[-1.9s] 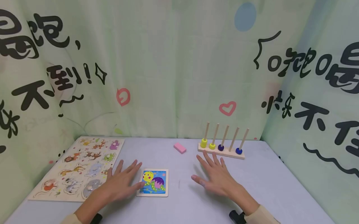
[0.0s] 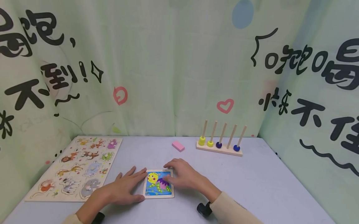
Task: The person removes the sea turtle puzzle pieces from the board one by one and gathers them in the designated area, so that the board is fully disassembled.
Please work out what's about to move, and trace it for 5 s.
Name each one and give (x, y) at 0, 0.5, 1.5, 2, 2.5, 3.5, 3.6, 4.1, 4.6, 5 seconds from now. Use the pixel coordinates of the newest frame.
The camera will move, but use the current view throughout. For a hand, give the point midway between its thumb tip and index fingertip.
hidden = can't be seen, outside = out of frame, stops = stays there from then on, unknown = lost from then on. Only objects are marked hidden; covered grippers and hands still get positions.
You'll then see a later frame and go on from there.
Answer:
right hand: (169, 172) (162, 172) (157, 172) stops

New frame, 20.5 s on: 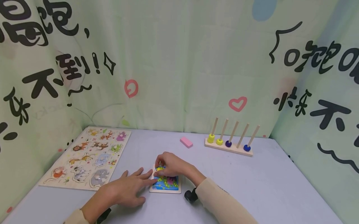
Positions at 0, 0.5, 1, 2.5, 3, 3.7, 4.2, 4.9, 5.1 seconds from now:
yellow and blue turtle head puzzle piece: (159, 170) (159, 170) (159, 170) (159, 170) (159, 170) (160, 170) (161, 169) (176, 167) (183, 169)
right hand: (161, 170) (161, 170) (161, 171) (161, 169) (162, 167) (165, 165) (166, 164) (181, 161) (187, 163)

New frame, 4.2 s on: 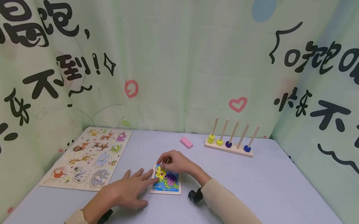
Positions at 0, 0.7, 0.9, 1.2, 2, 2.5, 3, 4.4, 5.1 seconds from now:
yellow and blue turtle head puzzle piece: (160, 169) (176, 168) (183, 169) (188, 172) (191, 173) stops
right hand: (165, 164) (181, 162) (187, 163) (193, 166) (194, 168) (195, 169) (190, 166) (167, 169) (167, 169)

